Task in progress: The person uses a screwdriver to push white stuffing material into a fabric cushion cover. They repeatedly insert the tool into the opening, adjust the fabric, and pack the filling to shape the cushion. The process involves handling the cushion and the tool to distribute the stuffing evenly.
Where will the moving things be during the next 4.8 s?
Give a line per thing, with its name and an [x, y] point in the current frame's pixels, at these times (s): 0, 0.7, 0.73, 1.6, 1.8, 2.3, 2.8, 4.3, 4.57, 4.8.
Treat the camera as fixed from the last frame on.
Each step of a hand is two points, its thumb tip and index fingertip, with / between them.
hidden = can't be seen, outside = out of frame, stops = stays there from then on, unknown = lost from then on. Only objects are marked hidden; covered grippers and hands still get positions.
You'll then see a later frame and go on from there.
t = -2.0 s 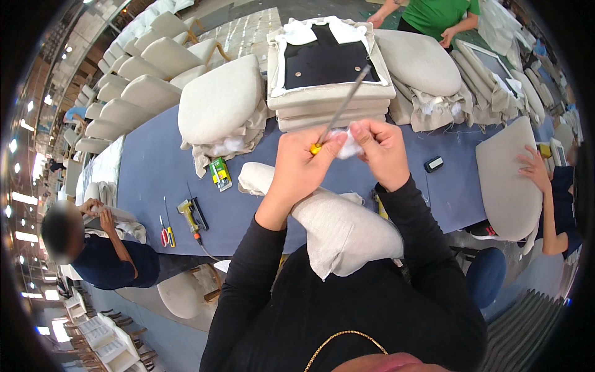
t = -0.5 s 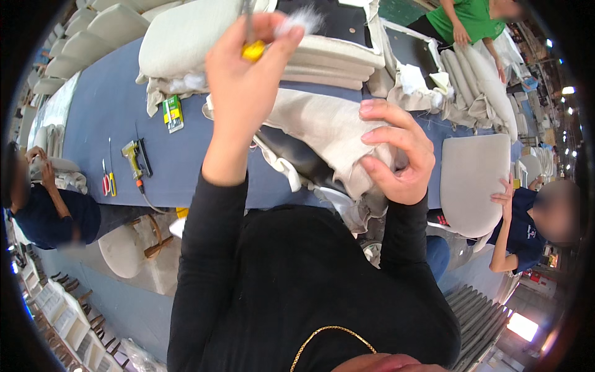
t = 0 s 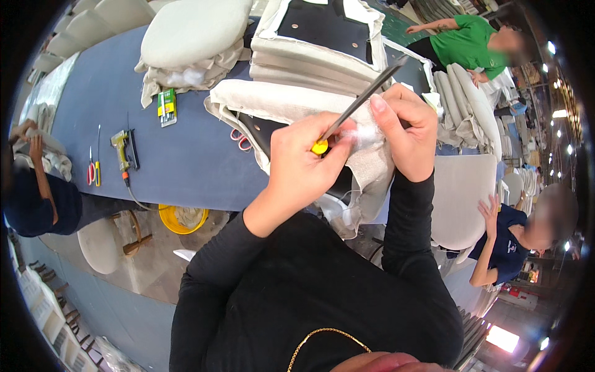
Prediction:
beige fabric seat cushion: [297, 126] [291, 131] [292, 131] [304, 136] [305, 136] [305, 132] [317, 145] [314, 164] [312, 164] [316, 161]
yellow-handled screwdriver: [337, 127] [305, 124] [294, 130] [310, 167] [308, 166] [305, 157] [279, 189] [260, 216] [263, 216] [254, 214]
small tuft of white stuffing: [363, 136] [340, 142] [333, 145] [310, 179] [311, 181] [306, 176] [279, 209] [264, 233] [270, 233] [258, 231]
wad of white stuffing: hidden hidden hidden hidden hidden hidden [399, 174] [392, 183] [389, 184] [394, 179]
left hand: [345, 140]/[346, 128] [332, 144]/[331, 134] [326, 145]/[326, 137] [311, 172]/[310, 163] [306, 169]/[308, 162] [303, 158]/[302, 156] [278, 191]/[272, 188] [268, 222]/[257, 211] [275, 223]/[261, 210] [267, 220]/[253, 210]
right hand: [370, 104]/[373, 113] [357, 119]/[363, 113] [357, 118]/[363, 113] [367, 116]/[372, 110] [368, 115]/[372, 109] [368, 143]/[371, 121] [362, 211]/[369, 158] [352, 224]/[396, 161] [341, 222]/[390, 160] [353, 220]/[398, 154]

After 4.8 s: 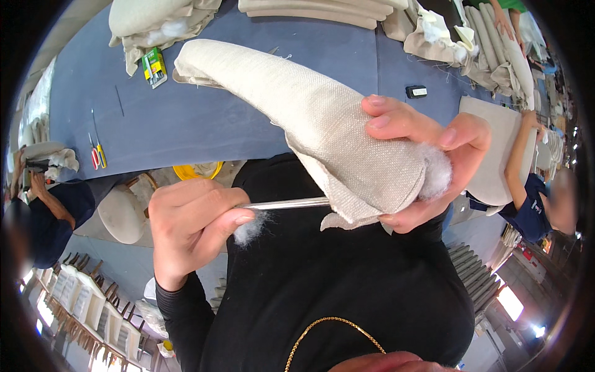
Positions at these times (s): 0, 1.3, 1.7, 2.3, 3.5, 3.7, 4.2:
beige fabric seat cushion: [321, 126] [329, 118] [325, 115] [347, 136] [313, 92] [314, 93] [305, 90]
yellow-handled screwdriver: [242, 206] [224, 216] [95, 167] [279, 89] [317, 128] [325, 125] [315, 123]
small tuft of white stuffing: [249, 229] [225, 238] [149, 204] [325, 112] [396, 77] [406, 85] hidden
wad of white stuffing: [434, 172] [436, 154] [425, 178] [429, 171] [453, 73] [457, 73] hidden
left hand: [258, 213]/[240, 202] [228, 222]/[218, 217] [115, 167]/[143, 172] [329, 118]/[320, 98] [320, 131]/[321, 112] [316, 135]/[321, 114] [313, 133]/[316, 111]
right hand: [369, 217]/[446, 136] [379, 203]/[414, 170] [369, 190]/[397, 152] [372, 183]/[394, 141] [401, 55]/[417, 52] [408, 55]/[420, 53] [410, 62]/[406, 49]

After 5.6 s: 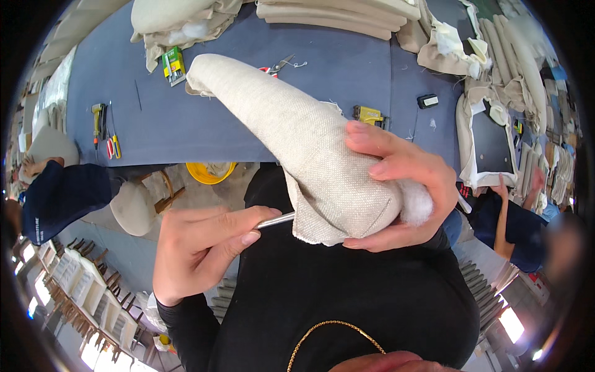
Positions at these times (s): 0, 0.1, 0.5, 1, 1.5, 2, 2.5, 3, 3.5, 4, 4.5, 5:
beige fabric seat cushion: [311, 144] [308, 144] [306, 144] [306, 145] [293, 137] [283, 143] [304, 153] [308, 179] stops
yellow-handled screwdriver: [256, 225] [254, 223] [252, 224] [255, 230] [119, 222] [120, 243] [135, 108] outside [320, 9] [336, 31] [466, 85] hidden
wad of white stuffing: [416, 203] [415, 203] [413, 208] [412, 214] [403, 200] [391, 184] [424, 162] [368, 12] [348, 33] [364, 45] [291, 53] hidden
left hand: [253, 234]/[268, 208] [253, 232]/[269, 206] [250, 231]/[265, 208] [251, 238]/[265, 215] [141, 245]/[155, 231] [85, 320]/[107, 263] [193, 82]/[209, 72] [362, 20]/[345, 19] [362, 44]/[346, 53] [350, 52]/[338, 47] [280, 44]/[297, 34] unknown
right hand: [346, 234]/[368, 168] [342, 234]/[365, 170] [343, 235]/[370, 176] [351, 232]/[379, 194] [356, 209]/[352, 171] [328, 213]/[339, 133] [384, 183]/[378, 93] [388, 29]/[368, 20] [359, 58]/[345, 70] [373, 67]/[379, 11] [491, 87]/[457, 82] unknown

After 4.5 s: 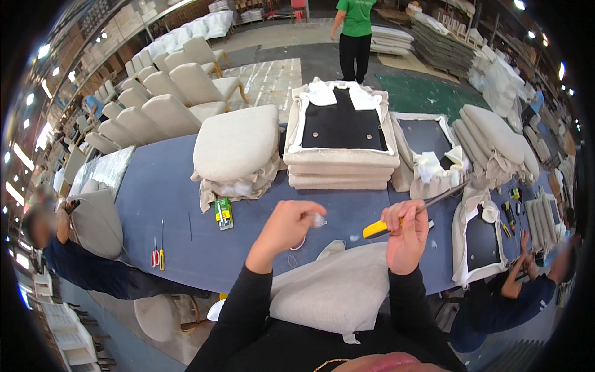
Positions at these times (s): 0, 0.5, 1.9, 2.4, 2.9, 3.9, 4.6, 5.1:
beige fabric seat cushion: [335, 293] [335, 293] [335, 293] [335, 293] [335, 293] [335, 293] [335, 293] [288, 237]
yellow-handled screwdriver: [404, 216] [462, 232] hidden hidden hidden [346, 237] [345, 199] [361, 251]
wad of white stuffing: [318, 220] hidden hidden hidden hidden [308, 220] [320, 188] [337, 239]
left hand: [312, 215]/[321, 208] [99, 253]/[69, 222] [81, 313]/[73, 269] [67, 242]/[63, 210] [75, 212]/[68, 189] [281, 202]/[320, 198] [315, 328]/[311, 267] [263, 220]/[239, 195]
right hand: [416, 209]/[402, 216] [359, 220]/[353, 195] [300, 289]/[304, 275] [400, 90]/[408, 88] [405, 80]/[412, 78] [306, 239]/[309, 210] [320, 192]/[322, 189] [351, 236]/[342, 239]

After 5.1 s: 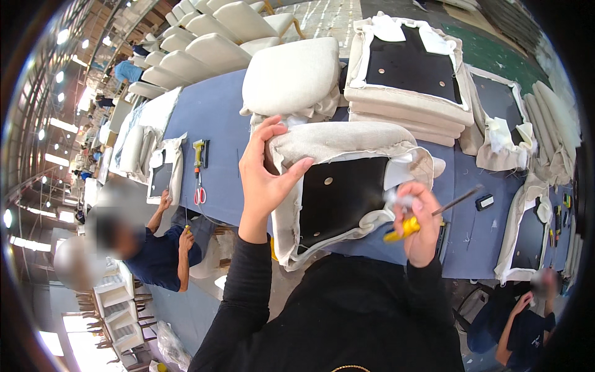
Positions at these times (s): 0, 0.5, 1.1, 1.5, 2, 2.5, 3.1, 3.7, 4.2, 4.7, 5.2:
beige fabric seat cushion: [339, 186] [337, 192] [349, 197] [363, 190] [367, 188] [360, 192] [388, 231] [365, 249] stops
yellow-handled screwdriver: [423, 219] [389, 249] [399, 233] [402, 213] [384, 229] [396, 215] [476, 235] [426, 219] [423, 204] [427, 184] [425, 171]
wad of white stuffing: [398, 198] [378, 251] [387, 257] [385, 240] [370, 258] [379, 230] [484, 215] [352, 186] [303, 141] [293, 132] [280, 126]
large clump of white stuffing: hidden hidden [329, 201] [361, 207] [361, 215] [372, 208] [491, 206] [352, 186] [303, 141] [293, 132] [280, 126]
left hand: [311, 164]/[282, 132] [276, 148]/[272, 158] [305, 170]/[308, 172] [338, 174]/[328, 181] [330, 176]/[321, 178] [322, 196]/[315, 197] [358, 296]/[359, 267] [341, 180]/[339, 165] [298, 138]/[298, 138] [284, 123]/[282, 122] [296, 148]/[301, 146]
right hand: [416, 199]/[404, 200] [385, 251]/[377, 247] [381, 231]/[376, 236] [383, 200]/[380, 219] [356, 231]/[352, 245] [378, 207]/[365, 212] [488, 210]/[486, 199] [385, 238]/[391, 237] [406, 203]/[412, 204] [410, 188]/[416, 190] [407, 173]/[414, 174]

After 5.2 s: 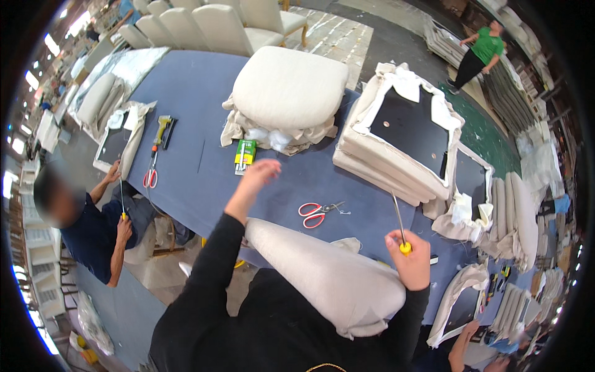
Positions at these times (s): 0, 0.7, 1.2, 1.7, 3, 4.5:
beige fabric seat cushion: [335, 279] [373, 276] [358, 266] [352, 267] [304, 320] [304, 320]
yellow-handled screwdriver: [403, 240] [460, 238] [369, 299] [362, 293] [466, 203] [295, 166]
left hand: [272, 167]/[277, 166] [353, 294]/[381, 268] [340, 227]/[327, 230] [325, 256]/[345, 234] [315, 283]/[322, 276] [285, 180]/[288, 172]
right hand: [388, 238]/[392, 239] [447, 249]/[455, 236] [366, 310]/[377, 297] [362, 301]/[368, 292] [439, 202]/[437, 199] [290, 174]/[286, 152]

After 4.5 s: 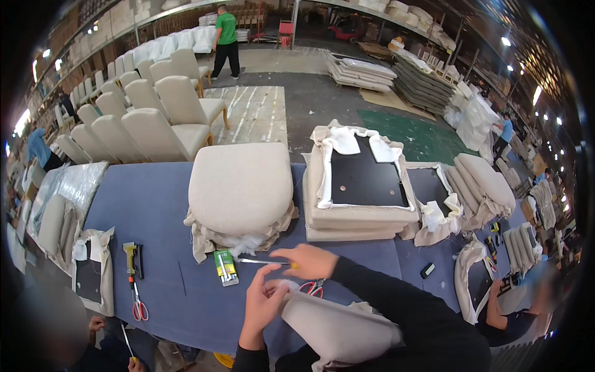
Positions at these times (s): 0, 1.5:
beige fabric seat cushion: [339, 330] [371, 333]
yellow-handled screwdriver: [284, 264] [339, 233]
left hand: [285, 282]/[284, 274] [341, 356]/[341, 349]
right hand: [284, 273]/[270, 255] [336, 241]/[339, 236]

